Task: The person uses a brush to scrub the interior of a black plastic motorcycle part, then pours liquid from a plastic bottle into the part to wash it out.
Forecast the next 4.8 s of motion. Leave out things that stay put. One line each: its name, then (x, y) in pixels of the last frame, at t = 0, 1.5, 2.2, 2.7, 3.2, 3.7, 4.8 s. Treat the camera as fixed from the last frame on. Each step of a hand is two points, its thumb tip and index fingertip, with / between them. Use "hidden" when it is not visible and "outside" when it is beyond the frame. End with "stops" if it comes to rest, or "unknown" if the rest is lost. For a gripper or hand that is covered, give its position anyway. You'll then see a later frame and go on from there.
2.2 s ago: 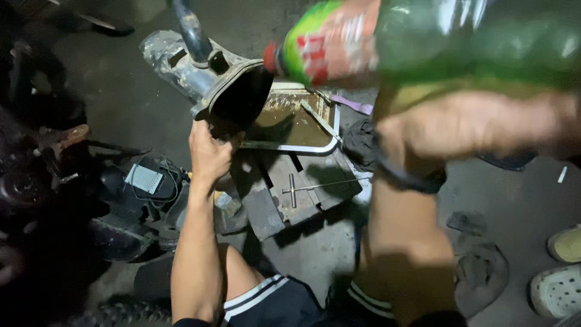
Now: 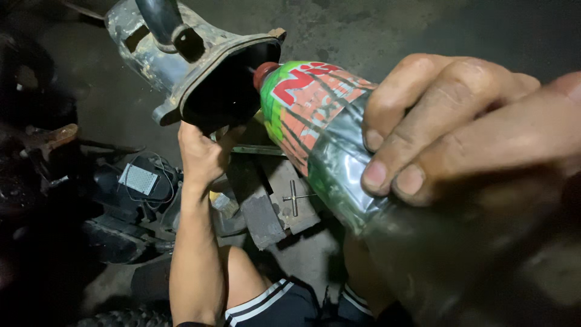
black plastic motorcycle airbox housing: (195, 64) (197, 59) (223, 73) (222, 68) (229, 71) (223, 68) (215, 62)
plastic bottle with red cap: (372, 173) (368, 181) (395, 220) (370, 260) (295, 175) (269, 151) (320, 130)
left hand: (242, 127)/(219, 103) (241, 122)/(219, 107) (250, 130)/(231, 115) (249, 126)/(227, 104) (251, 123)/(230, 123) (248, 121)/(229, 104) (224, 125)/(220, 106)
right hand: (566, 157)/(531, 177) (428, 214)/(428, 216) outside/(450, 255) (525, 302)/(442, 257) (441, 283)/(364, 128) (371, 212)/(311, 94) (380, 158)/(338, 106)

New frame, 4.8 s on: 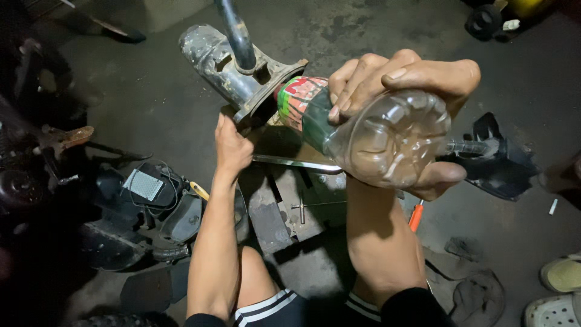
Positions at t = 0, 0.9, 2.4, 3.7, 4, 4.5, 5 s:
black plastic motorcycle airbox housing: (241, 77) (232, 77) (242, 81) (236, 90) (239, 92) (233, 91) (233, 90)
plastic bottle with red cap: (356, 125) (359, 119) (401, 73) (446, 200) (427, 187) (402, 167) (403, 179)
left hand: (242, 134)/(241, 117) (253, 131)/(246, 123) (263, 132)/(251, 129) (264, 137)/(251, 128) (264, 137)/(252, 127) (263, 134)/(254, 123) (232, 135)/(242, 133)
right hand: (406, 148)/(372, 108) (425, 153)/(374, 87) (490, 72)/(477, 74) outside/(550, 168) outside/(505, 155) (548, 258)/(458, 134) (534, 277)/(459, 156)

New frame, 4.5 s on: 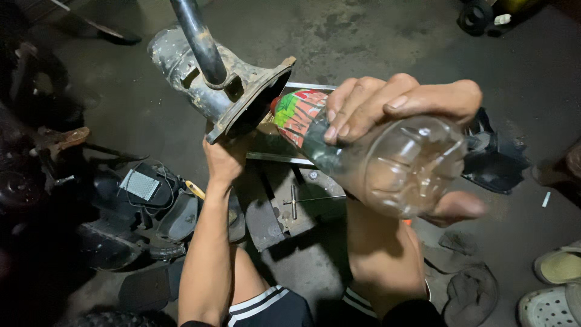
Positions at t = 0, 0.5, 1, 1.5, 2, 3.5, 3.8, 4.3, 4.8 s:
black plastic motorcycle airbox housing: (222, 86) (223, 86) (228, 79) (231, 77) (234, 81) (238, 80) (235, 80) stops
plastic bottle with red cap: (361, 145) (361, 156) (369, 152) (381, 139) (420, 142) (372, 133) (370, 144) (350, 124) (337, 119)
left hand: (253, 128)/(244, 118) (224, 130)/(234, 128) (232, 139)/(227, 132) (245, 133)/(232, 130) (257, 133)/(240, 124) (258, 134)/(240, 122) (257, 134)/(238, 132) (256, 133)/(239, 115) (258, 131)/(239, 115)
right hand: (489, 222)/(408, 111) (475, 240)/(407, 130) (471, 234)/(403, 121) (485, 219)/(413, 109) (538, 210)/(482, 123) (496, 187)/(414, 86) (486, 182)/(412, 88) (467, 147)/(381, 75) (439, 135)/(357, 73)

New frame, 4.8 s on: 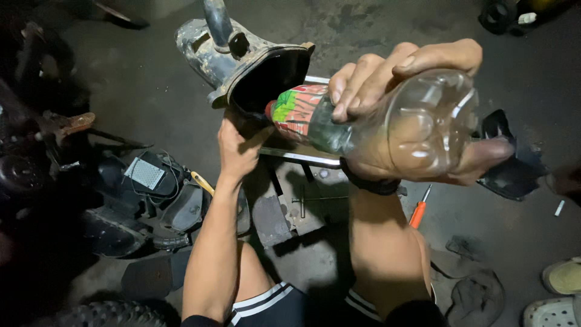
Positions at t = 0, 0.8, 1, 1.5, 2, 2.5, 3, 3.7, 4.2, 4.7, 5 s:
black plastic motorcycle airbox housing: (247, 73) (246, 71) (247, 70) (242, 70) (246, 66) (242, 73) (245, 79) (252, 82) stops
plastic bottle with red cap: (372, 123) (346, 105) (348, 103) (412, 72) (433, 58) (384, 79) (434, 136) (400, 191) (404, 191) (414, 169) (416, 173)
left hand: (269, 126)/(250, 108) (270, 126)/(248, 108) (270, 125)/(249, 115) (268, 123)/(254, 107) (273, 122)/(252, 111) (269, 123)/(249, 121) (268, 130)/(253, 116) (270, 134)/(257, 116) stops
right hand: (492, 149)/(401, 72) (433, 117)/(369, 68) (426, 107)/(367, 63) (518, 92)/(520, 50) (530, 52)/(542, 39) (414, 69)/(424, 30) (572, 246)/(503, 96) (537, 196)/(515, 181) outside/(527, 169) outside/(540, 127) outside/(555, 125)

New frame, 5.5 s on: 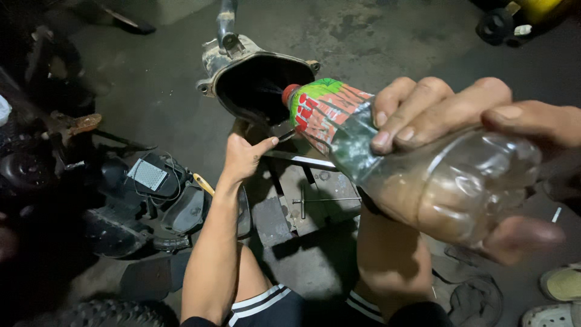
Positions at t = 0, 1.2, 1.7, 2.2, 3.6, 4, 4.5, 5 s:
black plastic motorcycle airbox housing: (257, 85) (259, 78) (249, 77) (246, 76) (245, 72) (247, 71) (257, 74) (272, 77)
plastic bottle with red cap: (399, 159) (375, 143) (372, 147) (367, 141) (372, 127) (369, 128) (397, 81) (449, 81)
left hand: (275, 139)/(265, 129) (271, 129)/(256, 112) (257, 133)/(246, 117) (258, 131)/(245, 110) (247, 144)/(246, 129) (260, 140)/(245, 137) (270, 138)/(257, 129) (281, 140)/(269, 117)
right hand: (552, 251)/(449, 126) (527, 259)/(460, 127) (516, 259)/(453, 134) (499, 251)/(442, 131) (498, 218)/(454, 111) (498, 189)/(455, 90) (483, 87)/(451, 83) (498, 82)/(468, 81)

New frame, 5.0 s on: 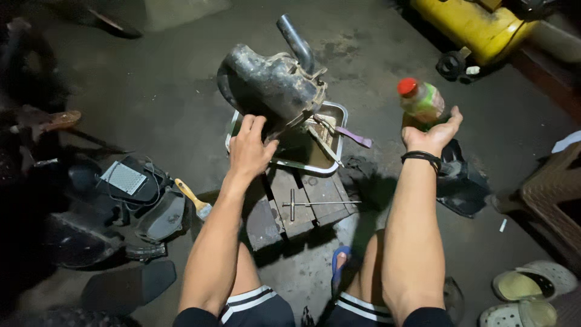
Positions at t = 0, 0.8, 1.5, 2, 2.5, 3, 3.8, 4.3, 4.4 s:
black plastic motorcycle airbox housing: (271, 87) (288, 91) (268, 96) (266, 96) (271, 95) (268, 101) (250, 108) (266, 111) (267, 112)
plastic bottle with red cap: (422, 102) (447, 199) hidden hidden hidden (445, 233) stops
left hand: (275, 145)/(266, 124) (278, 146)/(277, 125) (273, 148)/(265, 129) (270, 148)/(261, 129) (279, 145)/(263, 122) (275, 149)/(266, 128) (258, 156)/(253, 134) (264, 159)/(262, 139) (265, 159)/(264, 139)
right hand: (457, 107)/(434, 105) (439, 179)/(439, 176) (428, 233)/(432, 234) (436, 232)/(440, 239) (424, 228)/(435, 226) (420, 160)/(433, 145) (389, 127)/(398, 108) (335, 112)/(329, 103) (330, 109)/(324, 100)

